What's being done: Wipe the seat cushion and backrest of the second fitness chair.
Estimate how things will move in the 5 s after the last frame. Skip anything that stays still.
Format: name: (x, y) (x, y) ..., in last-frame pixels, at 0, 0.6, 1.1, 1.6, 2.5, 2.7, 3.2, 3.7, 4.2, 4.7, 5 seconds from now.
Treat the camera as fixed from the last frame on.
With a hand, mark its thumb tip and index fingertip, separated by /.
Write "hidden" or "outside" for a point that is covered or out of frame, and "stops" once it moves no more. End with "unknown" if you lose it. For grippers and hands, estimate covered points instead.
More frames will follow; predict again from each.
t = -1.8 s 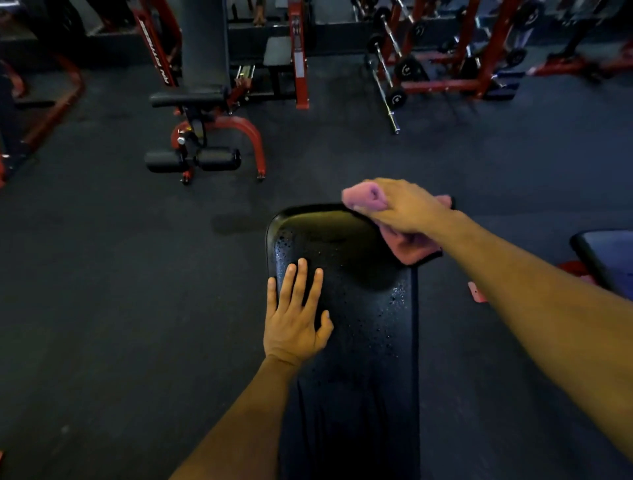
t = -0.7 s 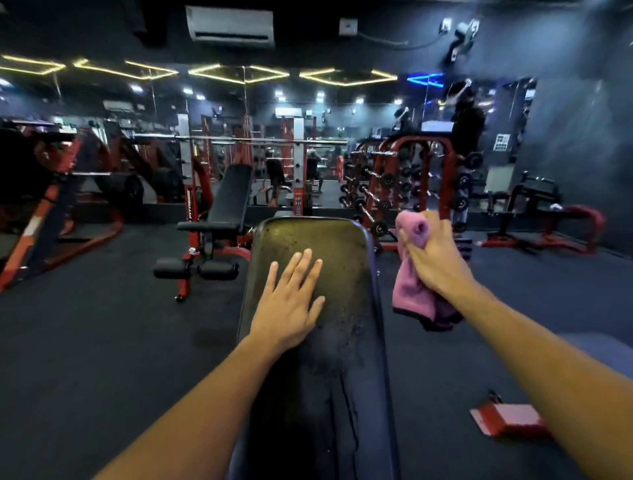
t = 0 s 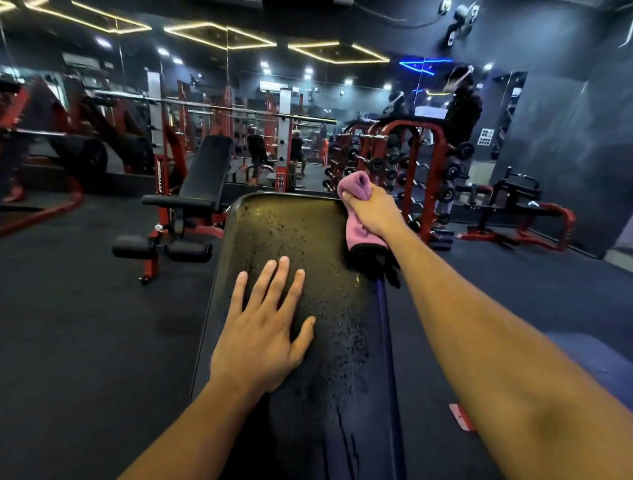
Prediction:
pink cleaning cloth: (362, 220) (373, 283) (376, 307) (367, 263) (396, 270) (347, 241) (362, 272) (361, 310) (384, 308) (295, 225) (280, 287)
left hand: (307, 317)/(294, 272) (307, 317)/(292, 272) (306, 317)/(292, 273) (304, 318)/(290, 275) (286, 347)/(267, 297) (279, 345)/(266, 298) (267, 348)/(263, 299) (267, 357)/(261, 300) (279, 424)/(282, 353) (272, 453)/(290, 385) (275, 457)/(291, 388)
right hand: (345, 192)/(344, 195) (370, 246)/(367, 238) (376, 286)/(362, 264) (361, 243)/(361, 211) (360, 241)/(349, 210) (308, 259)/(307, 220) (350, 271)/(336, 228) (346, 315)/(329, 274) (351, 293)/(331, 274) (255, 241)/(247, 206) (274, 316)/(237, 286)

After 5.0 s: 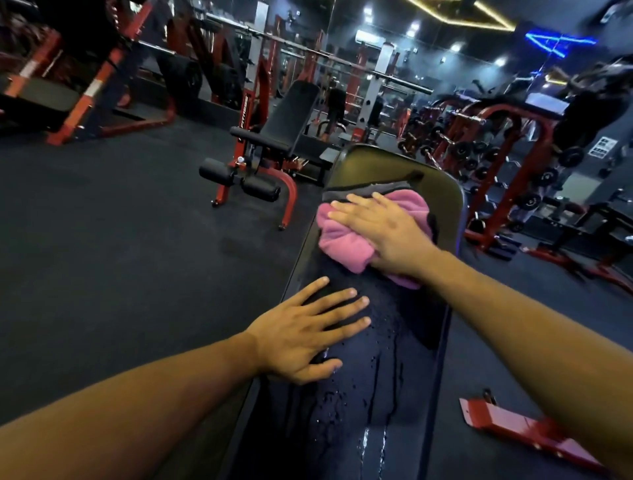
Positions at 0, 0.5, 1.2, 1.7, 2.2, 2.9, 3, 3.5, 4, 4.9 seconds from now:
pink cleaning cloth: (372, 231) (355, 217) (370, 150) (317, 190) (311, 214) (309, 211) (345, 205) (459, 312) (411, 425) (422, 411)
left hand: (338, 355)/(363, 311) (337, 354)/(362, 311) (335, 353)/(360, 311) (333, 353)/(361, 315) (331, 346)/(360, 314) (336, 349)/(364, 312) (335, 347)/(364, 312) (339, 346)/(348, 304) (334, 343)/(346, 304) (333, 344)/(346, 304)
right hand: (361, 253)/(335, 219) (351, 241)/(321, 209) (338, 152)/(322, 138) (293, 237)/(310, 220) (285, 260)/(299, 245) (291, 239)/(291, 227) (322, 220)/(320, 208) (429, 297)/(441, 255) (373, 439)/(375, 373) (413, 391)/(411, 333)

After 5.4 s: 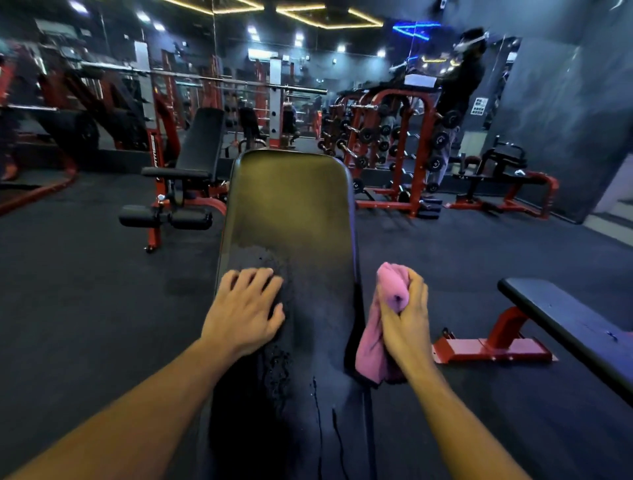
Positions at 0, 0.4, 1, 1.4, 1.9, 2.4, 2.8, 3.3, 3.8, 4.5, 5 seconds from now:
pink cleaning cloth: (383, 322) (358, 280) (359, 318) (354, 267) (353, 273) (378, 292) (293, 249) (289, 261) (287, 260) (219, 225) (205, 284)
left hand: (277, 303)/(271, 276) (288, 282)/(285, 250) (285, 282)/(286, 251) (285, 280)/(286, 250) (283, 279)/(285, 250) (263, 336)/(256, 298) (255, 391)/(247, 347) (265, 411)/(276, 365) stops
right hand: (383, 299)/(392, 270) (352, 246)/(350, 246) (354, 296)/(355, 271) (349, 248)/(352, 228) (347, 252)/(353, 230) (364, 276)/(356, 254) (265, 273)/(265, 232) (285, 288)/(254, 260) (283, 281)/(253, 263) (211, 274)/(217, 262) (197, 346)/(206, 323)

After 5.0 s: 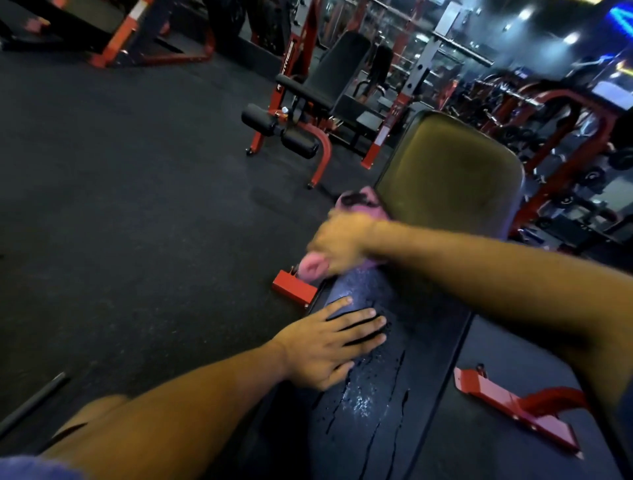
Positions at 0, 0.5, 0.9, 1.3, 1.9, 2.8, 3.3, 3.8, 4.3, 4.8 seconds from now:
pink cleaning cloth: (346, 226) (339, 243) (368, 195) (373, 241) (439, 344) (411, 403) (439, 478) (478, 366) (433, 459) (470, 344)
left hand: (350, 358)/(380, 330) (348, 359)/(378, 330) (347, 356)/(380, 328) (342, 357)/(378, 332) (347, 343)/(360, 306) (344, 344)/(359, 308) (351, 353)/(360, 311) (365, 376)/(381, 335) stops
right hand: (321, 276)/(326, 258) (321, 280)/(330, 272) (320, 230)/(341, 225) (336, 231)/(358, 238) (408, 336)/(439, 299) (388, 411)/(404, 362) (447, 474)/(454, 434) (486, 338)/(474, 336) (433, 417)/(433, 416) (467, 317)/(463, 322)

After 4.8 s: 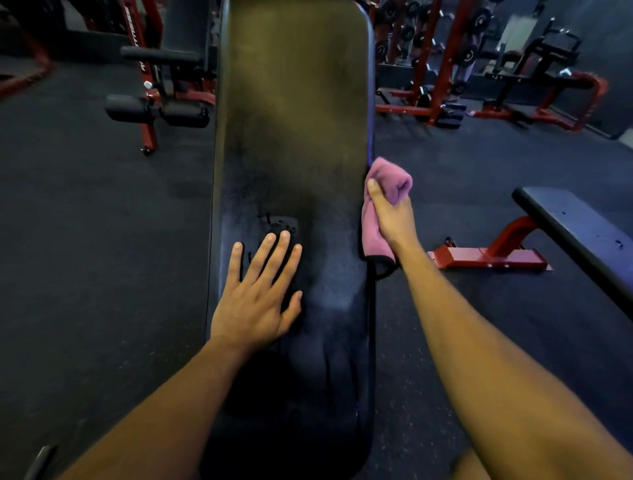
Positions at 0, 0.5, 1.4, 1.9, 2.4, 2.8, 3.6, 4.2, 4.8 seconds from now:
pink cleaning cloth: (383, 210) (388, 281) (351, 212) (252, 255) (264, 249) (271, 214) (199, 252) (200, 252) (257, 238)
left hand: (294, 289)/(290, 244) (293, 290)/(290, 247) (283, 414)/(314, 385) (285, 407)/(314, 376) (282, 399)/(312, 371) (283, 392)/(304, 355) (270, 371)/(272, 325) stops
right hand: (368, 186)/(370, 194) (372, 246)/(373, 251) (318, 194)/(342, 162) (229, 282)/(214, 244) (234, 279)/(218, 242) (250, 226)/(227, 208) (181, 326)/(203, 297) (183, 323)/(196, 291) (210, 258)/(227, 242)

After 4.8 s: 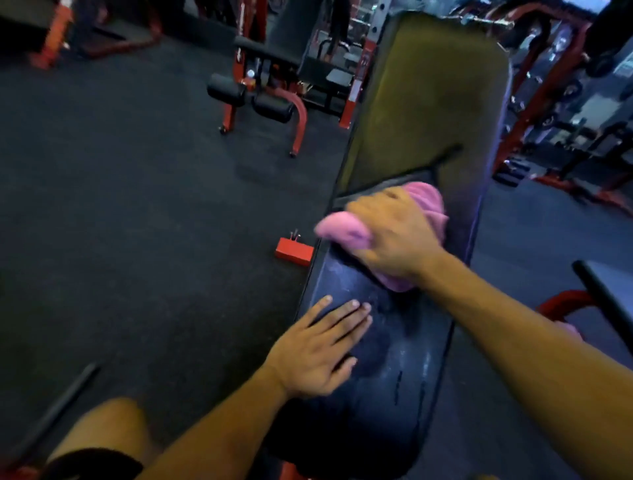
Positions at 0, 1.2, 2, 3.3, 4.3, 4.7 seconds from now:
pink cleaning cloth: (388, 228) (413, 417) (419, 394) (413, 469) (467, 318) (452, 317)
left hand: (350, 354)/(363, 313) (359, 305)/(367, 269) (359, 308)/(368, 269) (365, 308)/(377, 273) (367, 309)/(374, 276) (404, 250)/(411, 214)
right hand: (344, 233)/(354, 224) (383, 436)/(388, 380) (388, 403)/(400, 344) outside/(362, 479) (490, 294)/(519, 281) (463, 295)/(457, 298)

